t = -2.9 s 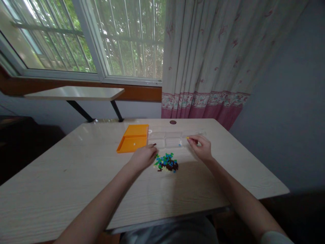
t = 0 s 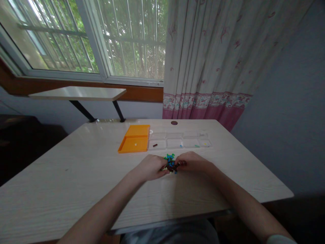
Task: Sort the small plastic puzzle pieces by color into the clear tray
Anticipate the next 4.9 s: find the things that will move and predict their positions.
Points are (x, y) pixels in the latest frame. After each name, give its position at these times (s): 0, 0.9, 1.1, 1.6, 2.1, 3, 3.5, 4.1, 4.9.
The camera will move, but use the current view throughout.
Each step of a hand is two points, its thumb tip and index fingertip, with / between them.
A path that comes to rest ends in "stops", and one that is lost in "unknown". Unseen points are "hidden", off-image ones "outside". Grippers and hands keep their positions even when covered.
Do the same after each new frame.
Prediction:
small brown puzzle piece: hidden hidden hidden hidden (172, 164) (171, 158) (170, 156) (162, 145) (151, 143)
left hand: (168, 171)/(163, 170) (169, 171)/(170, 171) (169, 170)/(171, 172) (169, 169)/(170, 170) (169, 166)/(171, 167) (171, 162)/(172, 159) (168, 158)/(169, 156) (161, 148)/(160, 146) (151, 144)/(150, 143)
right hand: (179, 169)/(176, 168) (176, 170)/(174, 168) (175, 168)/(173, 167) (177, 166)/(174, 167) (175, 167)/(175, 167) (173, 158)/(174, 160) (174, 158)/(174, 159) (181, 162)/(177, 161) (180, 163)/(177, 160)

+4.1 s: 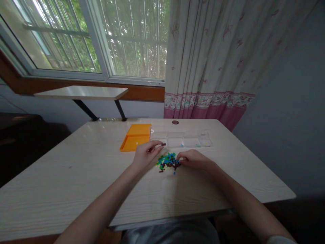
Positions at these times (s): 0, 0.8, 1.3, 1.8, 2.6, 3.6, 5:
small brown puzzle piece: (164, 144) (152, 142) (156, 148) stops
small green puzzle piece: hidden hidden (176, 158) (173, 159) (172, 158) (185, 143) (191, 142)
left hand: (162, 147)/(161, 145) (152, 143)/(151, 142) (168, 158)/(168, 158) (171, 161)/(172, 160) (170, 160)/(170, 159) (165, 159)/(171, 158) (166, 160)/(170, 157)
right hand: (182, 161)/(178, 160) (181, 162)/(178, 159) (180, 160)/(178, 158) (176, 161)/(175, 158) (175, 161)/(174, 158) (188, 146)/(188, 144) (192, 144)/(191, 143)

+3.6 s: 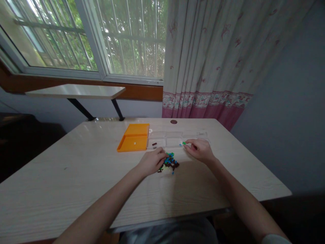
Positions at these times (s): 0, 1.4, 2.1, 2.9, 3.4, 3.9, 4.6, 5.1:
small green puzzle piece: (184, 143) (190, 142) stops
small blue puzzle piece: hidden hidden hidden (169, 160) (169, 159) (170, 153) (173, 152) (190, 137)
left hand: (164, 160)/(169, 158) (164, 160)/(169, 157) (167, 160)/(167, 159) (167, 161)/(168, 159) (165, 162)/(168, 160) (169, 153)/(170, 155) (169, 158)/(168, 159) (163, 172)/(165, 171)
right hand: (186, 146)/(186, 144) (191, 144)/(189, 142) (176, 160)/(173, 158) (172, 161)/(169, 159) (171, 161)/(170, 159) (173, 156)/(171, 152) (175, 154)/(174, 152) (191, 140)/(191, 138)

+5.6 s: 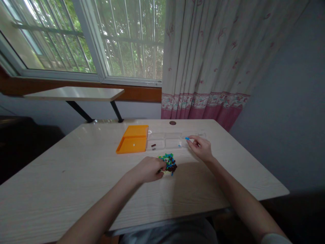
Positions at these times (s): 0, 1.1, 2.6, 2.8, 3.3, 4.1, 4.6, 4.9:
small blue puzzle piece: (187, 139) (178, 144) stops
small cream puzzle piece: (164, 170) (167, 160) (169, 158) (165, 155) (152, 138) (151, 138) (140, 143) (138, 144)
left hand: (161, 173)/(162, 172) (166, 161)/(165, 161) (168, 159)/(168, 159) (164, 154)/(164, 155) (151, 141)/(151, 141) (148, 141)/(148, 141) (140, 145)/(139, 143) (156, 154)/(154, 156)
right hand: (189, 142)/(189, 139) (173, 162)/(170, 160) (173, 158)/(172, 158) (172, 161)/(172, 160) (174, 169)/(173, 166) (174, 166)/(173, 166) (173, 167)/(173, 166) (173, 172)/(173, 167)

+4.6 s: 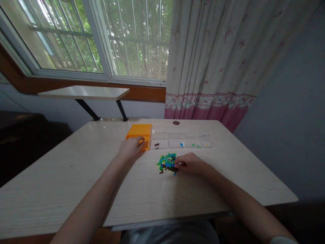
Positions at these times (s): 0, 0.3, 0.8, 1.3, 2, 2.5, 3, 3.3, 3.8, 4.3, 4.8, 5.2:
small brown puzzle piece: hidden hidden hidden hidden (172, 160) (172, 158) (171, 157) (161, 144) (160, 142) (153, 140) (153, 143) (154, 145)
left hand: (144, 143)/(143, 142) (159, 153)/(157, 155) (165, 159)/(163, 160) (165, 160)/(164, 161) (171, 163)/(172, 161) (170, 159)/(172, 157) (168, 159)/(170, 157) (159, 147)/(160, 145) (157, 145)/(157, 143) (153, 143)/(152, 142) (159, 148)/(157, 149) (168, 159)/(170, 157)
right hand: (176, 167)/(176, 166) (176, 171)/(176, 167) (177, 170)/(175, 167) (177, 170)/(175, 167) (174, 164)/(174, 160) (174, 160)/(175, 157) (175, 161)/(174, 157) (181, 159)/(180, 159) (180, 162)/(177, 159) (181, 162)/(177, 160) (180, 162)/(178, 161) (177, 160)/(178, 160)

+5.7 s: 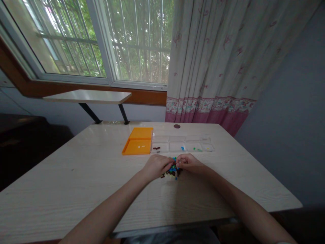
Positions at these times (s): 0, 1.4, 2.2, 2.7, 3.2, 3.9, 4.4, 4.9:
small brown puzzle piece: (174, 163) (159, 142) (158, 142) (157, 142) (155, 143) (156, 147) stops
left hand: (171, 164)/(173, 163) (158, 146)/(158, 143) (158, 145)/(157, 143) (156, 145)/(156, 143) (156, 147)/(156, 144) (171, 165)/(173, 164) stops

